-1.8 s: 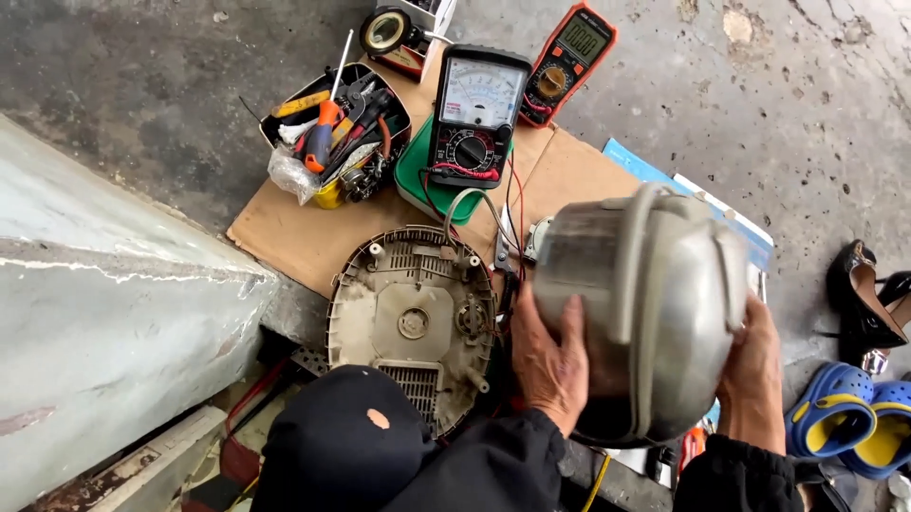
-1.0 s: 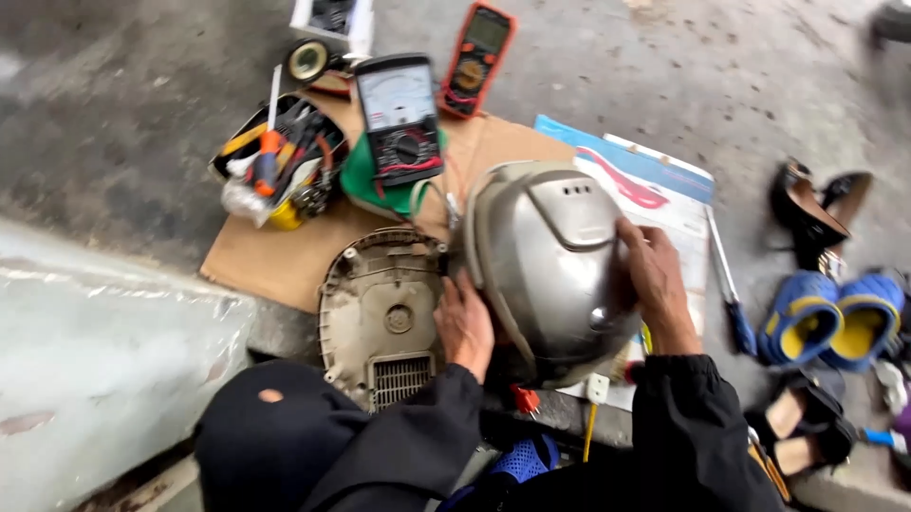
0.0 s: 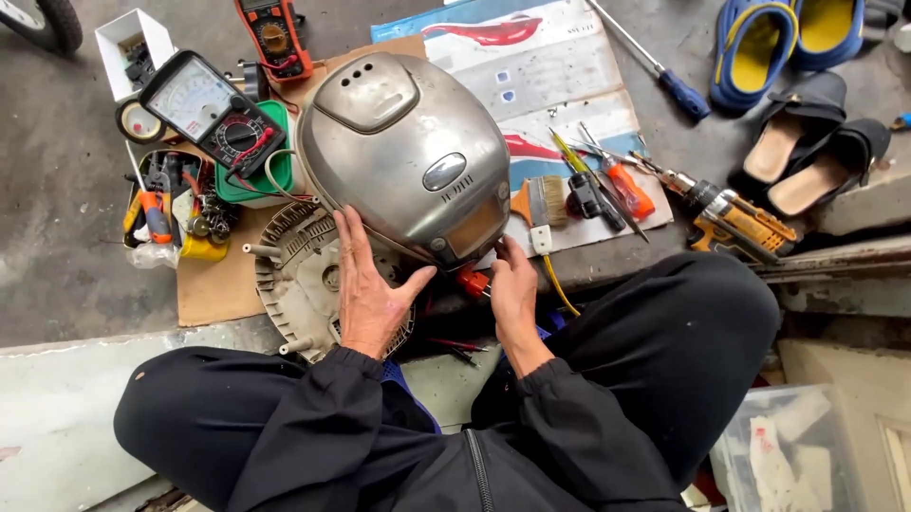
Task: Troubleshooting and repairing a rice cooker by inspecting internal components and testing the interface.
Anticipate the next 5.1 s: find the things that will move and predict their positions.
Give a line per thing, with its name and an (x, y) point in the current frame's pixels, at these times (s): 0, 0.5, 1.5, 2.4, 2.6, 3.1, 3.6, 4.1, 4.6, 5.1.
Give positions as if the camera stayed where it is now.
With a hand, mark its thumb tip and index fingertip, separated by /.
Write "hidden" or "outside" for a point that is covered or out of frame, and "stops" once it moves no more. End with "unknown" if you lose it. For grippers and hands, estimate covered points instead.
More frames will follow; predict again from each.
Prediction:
silver rice cooker: (404, 159) (404, 159) (390, 130) (378, 116) (379, 115) (377, 101) (372, 91) (383, 120) (407, 119) (413, 112)
beige plastic cooker base cover: (313, 282) (313, 282) (326, 262) (341, 261) (325, 263) (334, 259) (340, 269) (356, 266) (327, 274) (287, 277)
left hand: (431, 269)/(341, 205) (382, 265)/(356, 248) (359, 332)/(367, 336) (376, 328)/(385, 336) (362, 329)/(375, 333) (393, 316)/(394, 332) (368, 329)/(382, 322) (390, 331)/(393, 333) (373, 331)/(368, 330) (332, 327)/(326, 321)
right hand: (499, 262)/(504, 233) (487, 263)/(494, 235) (479, 181)/(474, 209) (461, 150)/(472, 196) (463, 148)/(474, 196) (463, 124)/(474, 165) (447, 102)/(478, 148) (447, 145)/(460, 200) (480, 154)/(476, 203) (487, 164)/(473, 198)

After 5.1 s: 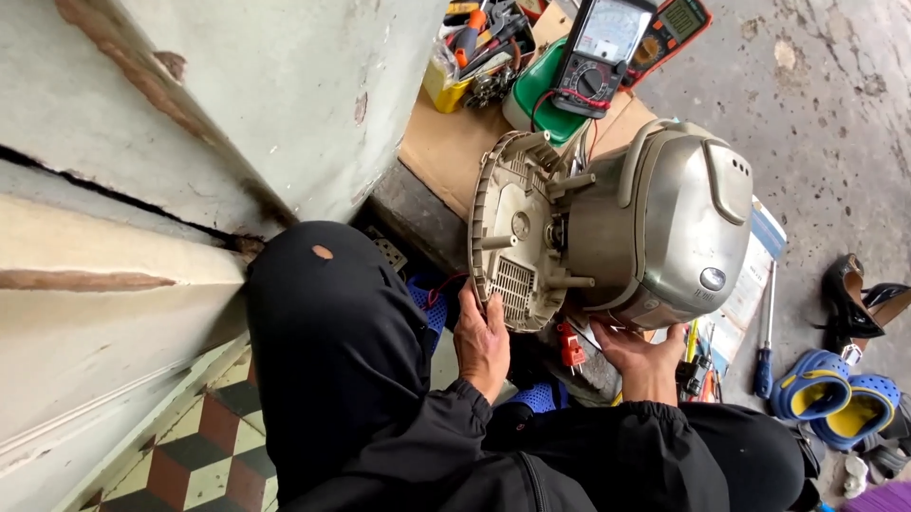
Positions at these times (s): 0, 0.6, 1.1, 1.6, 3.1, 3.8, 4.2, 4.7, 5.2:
silver rice cooker: (658, 225) (634, 245) stops
beige plastic cooker base cover: (518, 233) (486, 226) (499, 243) (487, 235) stops
red power plug: (571, 346) (571, 346) (527, 354) (545, 385) (605, 419) (579, 395) (576, 397) (582, 399) (568, 397)
white socket with yellow cord: (632, 375) (632, 375) (632, 375) (632, 375) (629, 386) (595, 443) (588, 437) (589, 431) (568, 428)
left hand: (495, 295)/(478, 278) (445, 284)/(439, 272) (451, 294)/(444, 274) (447, 306)/(444, 297) (579, 391)/(578, 398) (575, 354)/(555, 361) (578, 366)/(552, 361) (580, 372)/(560, 349) (546, 313)/(556, 344)
right hand: (681, 319)/(623, 311) (588, 334)/(574, 339) (517, 359)/(521, 360) (525, 392)/(538, 389) (618, 381)/(637, 391) (596, 447)/(582, 433) (572, 443)/(583, 418) (571, 437)/(587, 415) (549, 436)/(568, 411)

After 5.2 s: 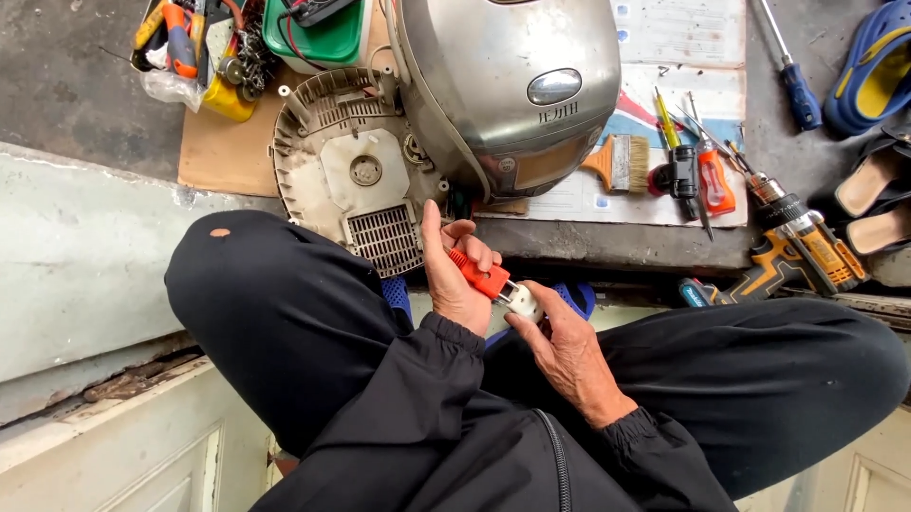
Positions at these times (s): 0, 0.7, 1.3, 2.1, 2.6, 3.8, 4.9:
red power plug: (485, 277) (477, 283) (470, 297) (469, 297) (471, 295) (477, 299) (561, 233)
white socket with yellow cord: (524, 302) (513, 304) (511, 324) (511, 318) (513, 321) (510, 322) (592, 228)
left hand: (426, 208)/(467, 229) (421, 220)/(455, 247) (440, 224)/(459, 256) (430, 231)/(452, 255) (439, 229)/(456, 253) (438, 233)/(459, 258) (516, 282)/(515, 285)
right hand: (511, 320)/(523, 283) (499, 316)/(517, 286) (497, 341)/(520, 318) (497, 333)/(519, 308) (498, 335)/(519, 309) (496, 336)/(514, 304) (592, 243)/(592, 225)

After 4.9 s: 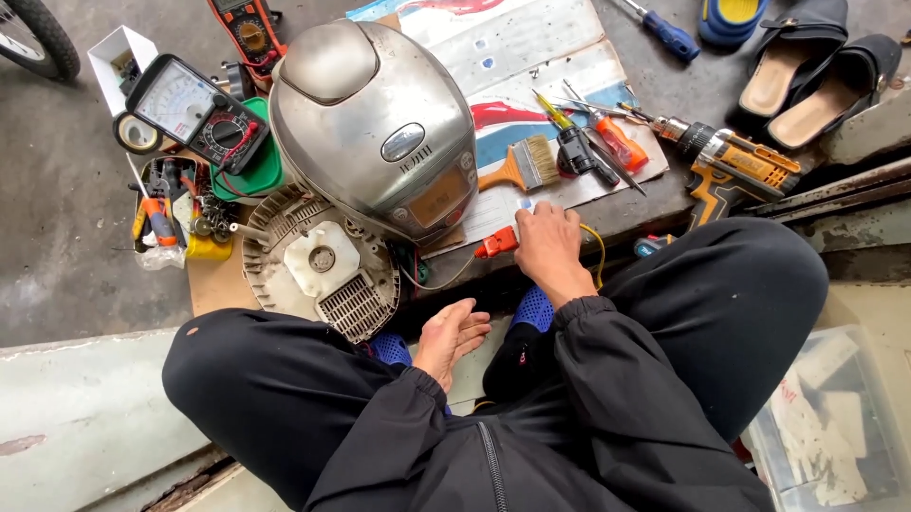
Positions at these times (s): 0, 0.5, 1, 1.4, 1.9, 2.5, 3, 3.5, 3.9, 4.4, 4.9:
left hand: (466, 302)/(476, 305) (385, 244)/(356, 206) (395, 226)/(342, 158) (382, 220)/(342, 158) (379, 218)/(342, 159) (375, 220)/(342, 160) (389, 234)/(342, 160) (398, 222)/(340, 160) stops
right hand: (530, 241)/(524, 225) (509, 202)/(505, 182) (476, 223)/(476, 184) (455, 239)/(471, 197) (428, 271)/(455, 215) (404, 312)/(412, 254) (403, 314)/(410, 256) stops

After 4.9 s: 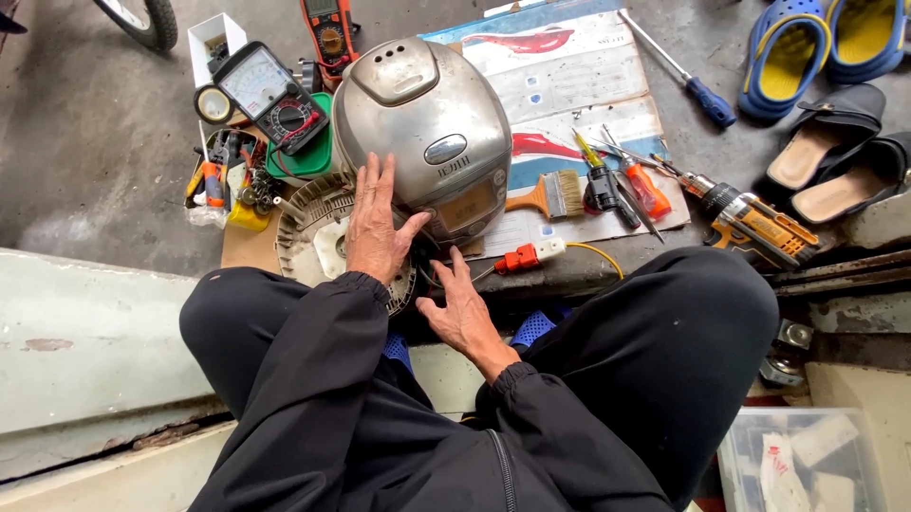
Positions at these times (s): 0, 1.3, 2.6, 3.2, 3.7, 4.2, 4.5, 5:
left hand: (427, 220)/(389, 155) (427, 219)/(387, 156) (394, 213)/(387, 156) (389, 220)/(387, 156) stops
right hand: (420, 306)/(436, 261) (470, 280)/(475, 262) (460, 282)/(462, 265) (460, 283)/(462, 264) (459, 282)/(463, 264) (448, 286)/(457, 263) stops

